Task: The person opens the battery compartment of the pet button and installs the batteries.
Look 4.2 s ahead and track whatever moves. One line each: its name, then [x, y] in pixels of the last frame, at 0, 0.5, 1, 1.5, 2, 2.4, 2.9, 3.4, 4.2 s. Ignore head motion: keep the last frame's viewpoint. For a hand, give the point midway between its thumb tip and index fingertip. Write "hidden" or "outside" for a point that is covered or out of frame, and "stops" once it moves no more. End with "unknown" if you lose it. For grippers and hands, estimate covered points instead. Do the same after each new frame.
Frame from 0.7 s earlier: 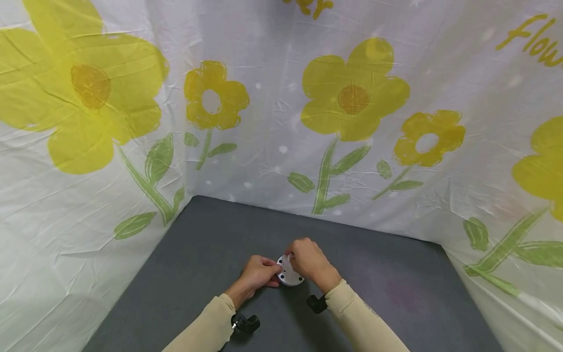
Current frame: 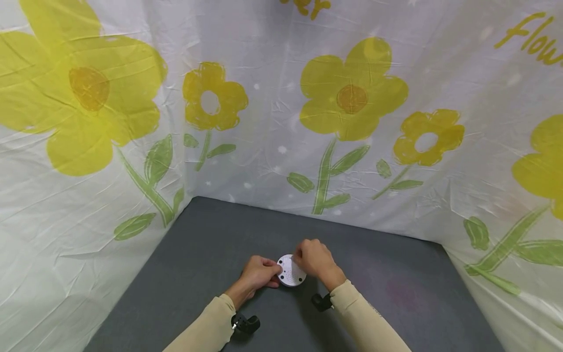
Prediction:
round white pet button with blue top: [291, 271] [292, 271] [292, 271] [292, 271] [291, 270] [296, 257] [296, 250] [298, 250] [295, 266]
small white battery cover: [291, 263] [292, 263] [292, 263] [292, 263] [292, 261] [298, 250] [297, 249] hidden hidden
left hand: [276, 269] [276, 269] [276, 269] [276, 269] [277, 266] [281, 251] [281, 242] [283, 245] [286, 262]
right hand: [292, 258] [292, 258] [304, 258] [303, 271] [299, 274] [303, 259] [303, 248] [302, 250] [299, 265]

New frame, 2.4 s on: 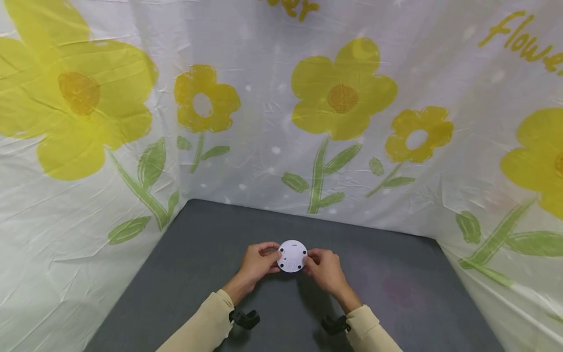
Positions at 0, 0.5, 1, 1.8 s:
left hand: [276, 250] [277, 242] [278, 244] [282, 261]

